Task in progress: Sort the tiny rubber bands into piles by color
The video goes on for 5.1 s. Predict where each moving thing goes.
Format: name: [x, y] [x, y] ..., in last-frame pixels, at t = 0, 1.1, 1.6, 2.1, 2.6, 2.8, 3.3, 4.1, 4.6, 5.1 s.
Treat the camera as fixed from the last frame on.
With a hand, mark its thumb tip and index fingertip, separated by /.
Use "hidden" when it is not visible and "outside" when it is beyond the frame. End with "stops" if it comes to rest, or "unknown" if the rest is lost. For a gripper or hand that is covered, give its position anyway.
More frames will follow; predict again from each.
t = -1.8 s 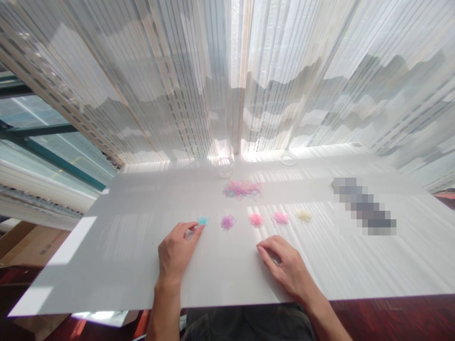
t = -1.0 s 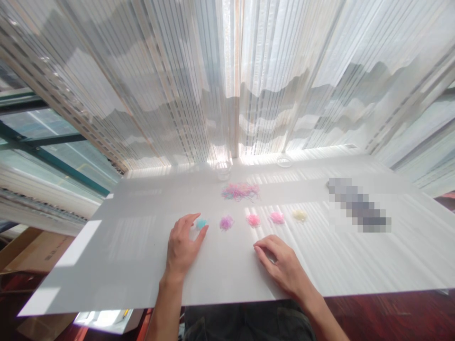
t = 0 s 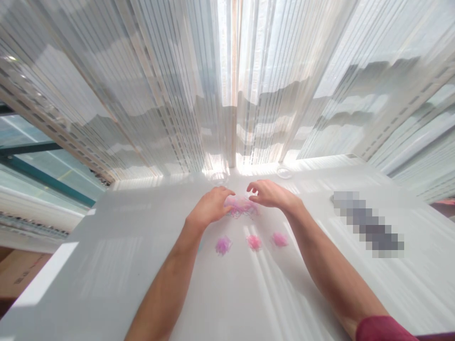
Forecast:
right hand: [252, 198]/[248, 193] [254, 200]/[247, 203] [246, 199]/[240, 199] [244, 202]/[240, 205] [247, 202]/[243, 205] [247, 201]/[243, 206] [246, 202]/[242, 207] [246, 202]/[242, 207] [247, 202]/[243, 206] [250, 203]/[245, 207]

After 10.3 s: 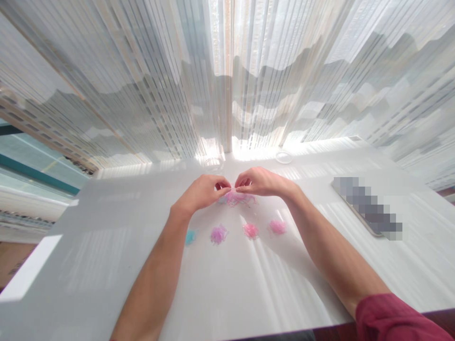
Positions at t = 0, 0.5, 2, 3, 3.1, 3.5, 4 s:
blue rubber band: hidden hidden hidden hidden hidden [207, 197] [188, 233]
left hand: [228, 190]/[230, 194] [231, 189]/[230, 193] [227, 194]/[227, 195] [230, 192]/[229, 199] [224, 194]/[220, 205] [203, 200]/[203, 204] [186, 234]/[183, 236]
right hand: [240, 191]/[237, 193] [241, 189]/[237, 192] [252, 193]/[250, 197] [243, 190]/[239, 192] [244, 189]/[240, 192] [242, 190]/[238, 194] [242, 191]/[237, 195]

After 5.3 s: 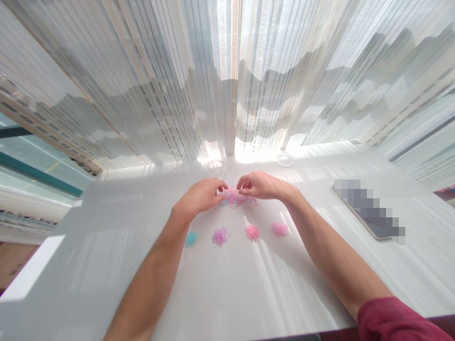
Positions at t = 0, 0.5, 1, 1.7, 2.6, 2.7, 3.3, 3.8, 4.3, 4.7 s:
purple rubber band: hidden hidden hidden hidden hidden hidden hidden [238, 253] [221, 272] [225, 265]
left hand: [226, 196]/[227, 193] [227, 196]/[228, 200] [227, 190]/[226, 196] [234, 191]/[231, 194] [226, 188]/[225, 194] [227, 189]/[225, 195] [233, 210]/[232, 216] [211, 264]/[211, 264] [212, 267]/[214, 266] [214, 269]/[216, 267]
right hand: [244, 193]/[238, 194] [232, 198]/[230, 198] [237, 191]/[234, 195] [239, 186]/[238, 189] [242, 187]/[243, 191] [241, 188]/[243, 194] [264, 244]/[261, 250] [242, 262]/[242, 267] [229, 268]/[229, 274] [229, 268]/[230, 275]

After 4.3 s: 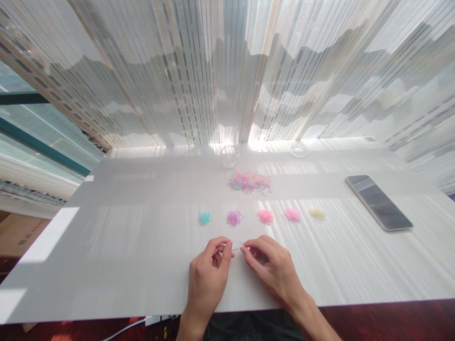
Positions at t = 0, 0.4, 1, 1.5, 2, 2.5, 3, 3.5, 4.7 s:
purple rubber band: [237, 249] [241, 243] [236, 220] [235, 221] [235, 221] hidden hidden hidden hidden
pink rubber band: hidden hidden hidden hidden hidden hidden [240, 250] [241, 252] [296, 218]
left hand: [228, 245]/[229, 244] [229, 246]/[230, 245] [227, 245]/[229, 246] [227, 245]/[228, 246] [228, 245]/[228, 244] [231, 250]/[232, 249] [234, 252]/[236, 250] stops
right hand: [245, 246]/[244, 252] [246, 246]/[245, 253] [240, 220]/[239, 227] [240, 222]/[238, 228] [239, 221]/[240, 226] [244, 251]/[242, 249] [247, 249]/[244, 254] [251, 251]/[247, 254] [301, 216]/[300, 221]

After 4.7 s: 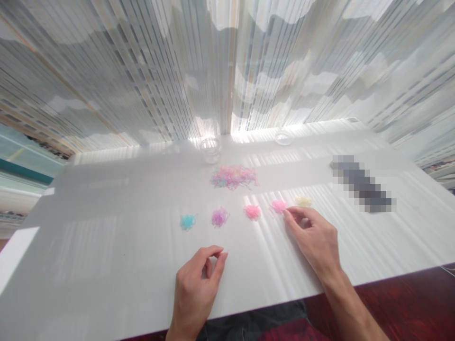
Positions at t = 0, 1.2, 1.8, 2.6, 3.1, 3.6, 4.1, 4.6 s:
pink rubber band: hidden [234, 265] [233, 257] [269, 210] hidden hidden hidden hidden
left hand: [222, 256]/[221, 255] [229, 268]/[226, 268] [223, 263]/[224, 259] [224, 259]/[225, 256] [224, 259]/[226, 256] [210, 248]/[212, 247] [210, 249]/[214, 248] [218, 243]/[221, 239]
right hand: [286, 209]/[287, 213] [241, 268]/[235, 267] [245, 257]/[243, 262] [273, 214]/[271, 216] [291, 211]/[289, 214] [222, 218]/[222, 224] [225, 227]/[229, 234] [291, 243]/[285, 244]

